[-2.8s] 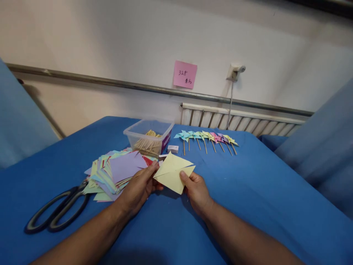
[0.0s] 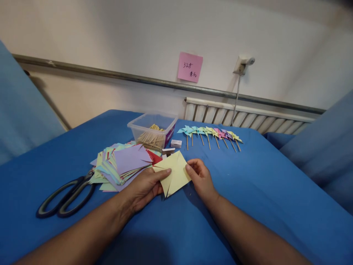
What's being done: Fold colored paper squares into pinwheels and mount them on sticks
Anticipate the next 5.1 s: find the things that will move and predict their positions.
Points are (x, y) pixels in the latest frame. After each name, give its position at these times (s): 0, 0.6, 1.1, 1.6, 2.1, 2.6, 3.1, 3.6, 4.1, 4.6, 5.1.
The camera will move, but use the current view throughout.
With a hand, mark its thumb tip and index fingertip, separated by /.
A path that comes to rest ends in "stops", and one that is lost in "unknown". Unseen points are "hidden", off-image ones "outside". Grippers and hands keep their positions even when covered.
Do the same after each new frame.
yellow pinwheel paper: (173, 174) (170, 169) (173, 172) (173, 171) (173, 171) (174, 171) (175, 176) (177, 180) (179, 174) (168, 168) (170, 169)
left hand: (175, 170)/(178, 164) (172, 169)/(175, 162) (177, 176)/(180, 175) (176, 172)/(179, 170) (175, 172)/(180, 172) (179, 174)/(181, 176) (177, 177)/(180, 175) (179, 179)/(179, 178) (180, 174)/(182, 175) (169, 167)/(171, 161) (171, 171)/(173, 168)
right hand: (186, 167)/(187, 166) (176, 180)/(175, 182) (179, 176)/(181, 181) (180, 176)/(181, 182) (180, 175)/(181, 181) (180, 175)/(181, 181) (184, 170)/(183, 165) (176, 176)/(181, 171) (180, 170)/(186, 167) (180, 177)/(187, 158) unknown

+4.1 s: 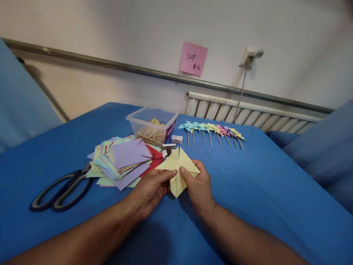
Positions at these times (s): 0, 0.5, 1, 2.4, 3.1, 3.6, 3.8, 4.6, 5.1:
yellow pinwheel paper: (178, 171) (168, 164) (169, 166) (173, 168) (174, 181) (177, 179) (181, 170) (168, 162) (171, 165)
left hand: (180, 171)/(182, 172) (168, 164)/(171, 157) (171, 168)/(173, 164) (176, 172)/(176, 170) (176, 184)/(178, 184) (178, 180)/(177, 172) (178, 170)/(178, 168) (167, 163)/(170, 156) (170, 167)/(174, 160)
right hand: (180, 167)/(186, 164) (180, 175)/(187, 155) unknown

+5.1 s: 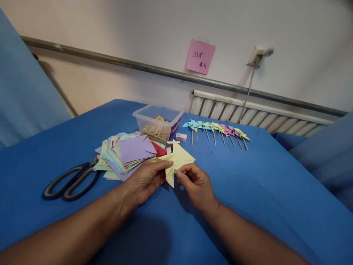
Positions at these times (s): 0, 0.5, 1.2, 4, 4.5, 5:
yellow pinwheel paper: (176, 161) (179, 164) (178, 168) (180, 167) stops
left hand: (175, 163)/(178, 157) (180, 167)/(181, 165) (180, 170)/(182, 167) (181, 168)/(181, 169) (181, 168)/(181, 169) (179, 166)/(181, 165)
right hand: (178, 175)/(178, 175) (180, 170)/(184, 176) (187, 166)/(189, 159) (184, 171)/(185, 174) (183, 171)/(185, 176) (183, 170)/(189, 162)

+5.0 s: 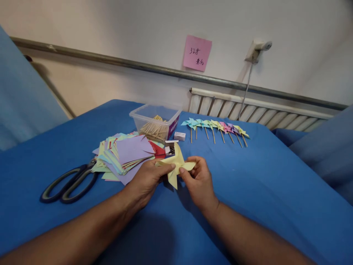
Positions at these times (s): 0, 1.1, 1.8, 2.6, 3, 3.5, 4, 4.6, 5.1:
yellow pinwheel paper: (178, 165) (187, 162) (185, 162) (159, 134) (157, 132) (160, 134) (162, 135) stops
left hand: (177, 165)/(179, 164) (189, 159)/(181, 164) (186, 163)/(179, 168) (159, 136)/(156, 138) (158, 135)/(156, 136) (160, 136)/(158, 139) (162, 138)/(159, 139) stops
right hand: (181, 169)/(187, 161) (185, 160)/(188, 152) (184, 161)/(186, 155) (169, 150)/(164, 150) (163, 151)/(161, 149) (163, 150)/(159, 143) (166, 151)/(162, 146) stops

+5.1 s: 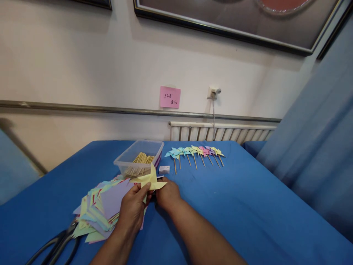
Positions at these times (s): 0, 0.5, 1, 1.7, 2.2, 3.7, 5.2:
yellow pinwheel paper: (152, 180) (146, 179) (144, 180) (169, 190) (173, 191) (170, 188) (170, 188)
left hand: (153, 184)/(150, 185) (148, 183)/(145, 182) (147, 183)/(144, 183) (168, 192)/(166, 197) (174, 193)/(171, 198) (169, 190)/(166, 195) (170, 190)/(166, 196)
right hand: (156, 190)/(152, 186) (159, 184)/(157, 185) (160, 183)/(158, 185) (182, 188)/(184, 192) (176, 194)/(177, 198) (182, 211)/(178, 215) (181, 212)/(179, 213)

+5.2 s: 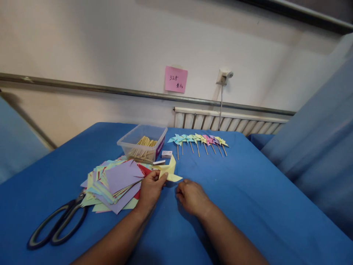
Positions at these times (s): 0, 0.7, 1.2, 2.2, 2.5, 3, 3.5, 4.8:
right hand: (179, 194)/(178, 195) (185, 190)/(180, 191) (184, 192)/(183, 190) (188, 188)/(182, 188) (185, 189)/(184, 188) (187, 188)/(182, 187) (187, 187)/(184, 188) (188, 186)/(186, 186)

